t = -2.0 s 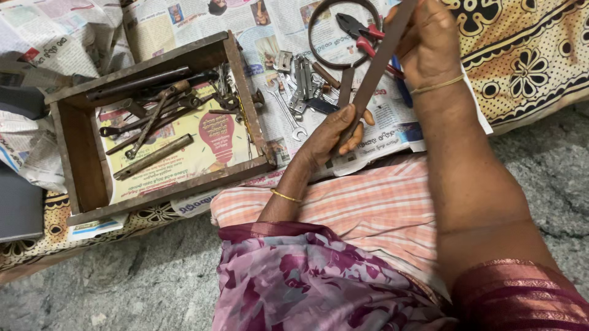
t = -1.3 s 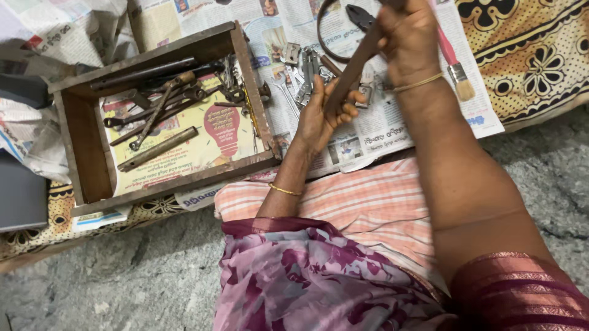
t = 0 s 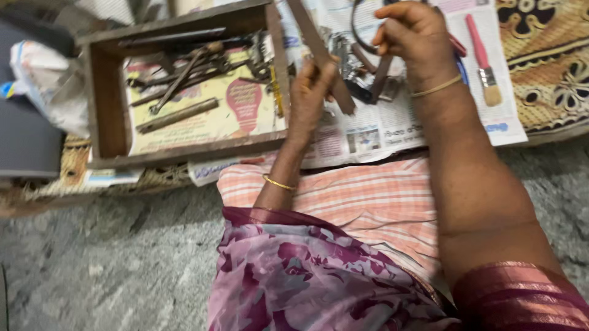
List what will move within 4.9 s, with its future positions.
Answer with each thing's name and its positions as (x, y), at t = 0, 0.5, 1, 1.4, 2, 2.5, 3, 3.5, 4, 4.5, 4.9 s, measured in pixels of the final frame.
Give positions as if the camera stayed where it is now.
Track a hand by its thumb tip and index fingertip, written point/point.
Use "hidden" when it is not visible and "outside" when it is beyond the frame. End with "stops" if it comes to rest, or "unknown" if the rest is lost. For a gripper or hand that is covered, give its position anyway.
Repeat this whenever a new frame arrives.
long rusty flat file: (318, 51) (190, 96) (188, 102) stops
short brown flat metal bar: (381, 77) (381, 77) (381, 77) (381, 77) (381, 77) (381, 77) (378, 79) (375, 80) (372, 82) (363, 86) (375, 69)
small rusty metal tube: (363, 59) (363, 59) (363, 59) (363, 59) hidden hidden (338, 52) (356, 66) (335, 59) (338, 62) (343, 63)
left hand: (331, 69)/(335, 64) (210, 89)/(210, 90) (258, 83)/(225, 59) (361, 82)/(362, 61) (352, 73)/(349, 59) (339, 65)/(347, 59) (342, 61)/(348, 55) (355, 72)/(353, 60) (337, 68)/(335, 57) (339, 70)/(338, 59) (345, 70)/(345, 58)
right hand: (388, 21)/(380, 14) (379, 24)/(373, 21) (407, 20)/(403, 20) (396, 54)/(394, 47) (359, 71)/(360, 61) (373, 57)/(364, 48) (383, 90)/(372, 82) (376, 85)/(370, 70) (383, 81)/(382, 67) (364, 91)/(364, 76) (387, 48)/(382, 40)

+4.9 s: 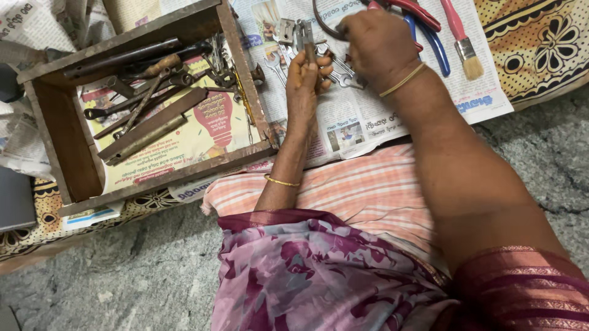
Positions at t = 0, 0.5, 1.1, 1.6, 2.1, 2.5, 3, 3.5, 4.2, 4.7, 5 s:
short brown flat metal bar: (343, 60) (358, 32) (341, 39) (358, 13) (313, 46) (333, 53) (341, 61) (345, 72) (343, 38) (343, 32) (343, 27)
short black flat metal bar: hidden (364, 9) (326, 47) (330, 52) (337, 47) (343, 44) (351, 39) (335, 52) (341, 55) (345, 42) (350, 40)
small rusty metal tube: (310, 55) (313, 57) (315, 52) (320, 53) (323, 56) (325, 59) (327, 61) (327, 62) (329, 56) (331, 57) (334, 50)
left hand: (312, 62)/(312, 49) (314, 63)/(317, 53) (320, 57)/(329, 50) (325, 58)/(334, 48) (305, 56)/(317, 45) (334, 62)/(336, 43) (340, 66)/(343, 49) (336, 63)/(341, 46) (343, 65)/(347, 52) (346, 64)/(347, 50) (341, 64)/(344, 48)
right hand: (352, 36)/(345, 29) (370, 12)/(360, 4) (353, 19)/(342, 11) (362, 12)/(361, 8) (335, 75)/(325, 70) (345, 41)/(334, 31) (360, 22)/(358, 22) (343, 38)/(339, 29) (340, 42)/(338, 39) (334, 50)/(322, 47) (342, 37)/(326, 41)

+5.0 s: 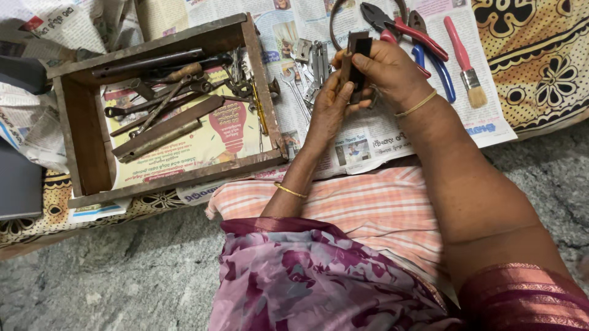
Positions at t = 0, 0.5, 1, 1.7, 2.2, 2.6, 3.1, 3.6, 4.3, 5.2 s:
short brown flat metal bar: (355, 51) (351, 51) (351, 46) (336, 60) (345, 52) (344, 56) (350, 44) (359, 44) (353, 51) (347, 46)
short black flat metal bar: (361, 63) (355, 65) (354, 65) (356, 62) (344, 63) (337, 59) (343, 51) (353, 50) (348, 57) (342, 53)
small rusty metal tube: (345, 71) (342, 72) (342, 70) (351, 62) (353, 62) (356, 60) (353, 63) (363, 56) (360, 60) (346, 65)
left hand: (351, 84)/(354, 70) (347, 87)/(343, 65) (347, 83)/(348, 66) (344, 83)/(337, 68) (345, 84)/(344, 70) (337, 80)/(337, 67) (341, 78)/(338, 58) (351, 79)/(345, 62) (355, 86)/(345, 59) (344, 79)/(346, 55)
right hand: (354, 60)/(339, 63) (346, 72)/(338, 63) (350, 63)/(334, 61) (346, 69)/(345, 62) (350, 66)/(352, 33) (356, 65)/(354, 39) (346, 70)/(348, 45) (350, 63)/(353, 45) (344, 67)/(354, 53) (342, 72)/(348, 50)

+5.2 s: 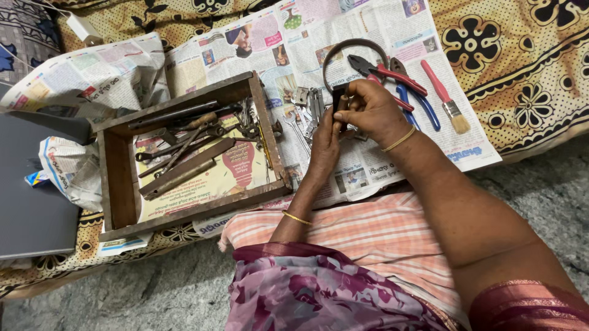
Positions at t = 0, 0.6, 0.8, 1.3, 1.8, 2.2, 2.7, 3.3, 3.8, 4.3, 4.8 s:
short brown flat metal bar: (341, 96) (344, 101) (351, 103) (345, 103) (352, 104) (353, 101) (358, 95) (356, 98) (354, 101) (352, 96) (353, 95)
short black flat metal bar: (337, 101) (337, 100) (345, 102) (340, 102) (336, 102) (329, 102) (346, 93) (340, 98) stops
small rusty metal tube: (341, 110) (339, 109) (335, 111) (334, 116) (334, 115) (327, 111) (324, 111) (338, 114) (339, 117) (333, 115) (328, 114)
left hand: (341, 121)/(341, 102) (345, 122)/(346, 104) (341, 121)/(343, 104) (345, 124)/(347, 110) (346, 121)/(344, 108) (341, 118)/(342, 104) (339, 116)/(343, 108) (345, 121)/(345, 115) (346, 122)/(346, 110) (341, 120)/(344, 106) (338, 117)/(340, 103)
right hand: (337, 116)/(341, 98) (335, 117)/(337, 106) (342, 109)/(340, 101) (341, 112)/(337, 104) (341, 105)/(345, 94) (345, 102)/(343, 92) (347, 100)/(351, 96) (349, 99)/(347, 94) (346, 101)/(346, 101) stops

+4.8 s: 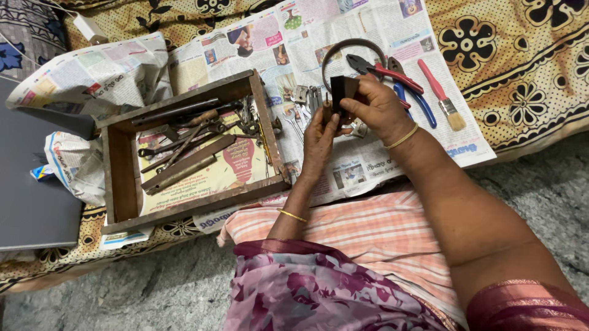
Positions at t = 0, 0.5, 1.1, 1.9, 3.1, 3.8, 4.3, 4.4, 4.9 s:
short brown flat metal bar: (350, 92) (355, 92) (353, 86) (343, 91) (348, 79) (345, 83) (350, 87) (351, 88) (354, 91)
small rusty metal tube: (327, 111) (331, 109) (330, 104) (329, 100) (330, 98) (326, 97) (329, 100) (331, 102) (334, 103)
left hand: (336, 115)/(339, 101) (341, 110)/(340, 95) (344, 108)/(338, 92) (337, 112)/(320, 84) (340, 108)/(323, 81) (340, 104)/(332, 83) (342, 104)/(338, 86) (343, 104)/(339, 85) (347, 106)/(347, 92)
right hand: (344, 101)/(340, 92) (346, 104)/(345, 93) (346, 93)/(343, 87) (334, 100)/(332, 85) (344, 92)/(339, 88) (344, 100)/(338, 87) (346, 102)/(345, 85) (348, 103)/(349, 84) (351, 104)/(360, 88)

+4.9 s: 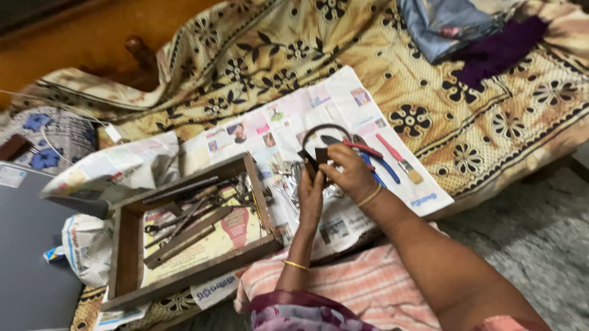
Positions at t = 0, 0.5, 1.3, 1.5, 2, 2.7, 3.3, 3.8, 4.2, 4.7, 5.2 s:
short brown flat metal bar: (321, 157) (327, 151) (322, 153) (320, 154) (235, 167) (242, 189) stops
short black flat metal bar: (309, 161) (315, 157) (315, 159) (311, 155) (227, 164) (237, 192) stops
metal tower bolt latch: (294, 173) (294, 173) (294, 173) (294, 173) (294, 173) (294, 173) (303, 169) (310, 165) (324, 150) (317, 168) (319, 164)
left hand: (320, 172)/(320, 162) (323, 169)/(322, 157) (324, 172)/(321, 160) (322, 172)/(322, 161) (243, 181)/(233, 173) (290, 172)/(286, 159) (314, 171)/(315, 170) (288, 162)/(290, 160) (300, 162)/(302, 159) (309, 167)/(311, 165) (292, 166)/(299, 161)
right hand: (322, 168)/(327, 156) (325, 161)/(322, 153) (323, 160)/(318, 154) (319, 167)/(315, 158) (334, 151)/(329, 149) (324, 159)/(320, 155) (321, 163)/(318, 158) (313, 179)/(310, 166) (329, 152)/(315, 159) (320, 164)/(313, 172) (326, 164)/(325, 151)

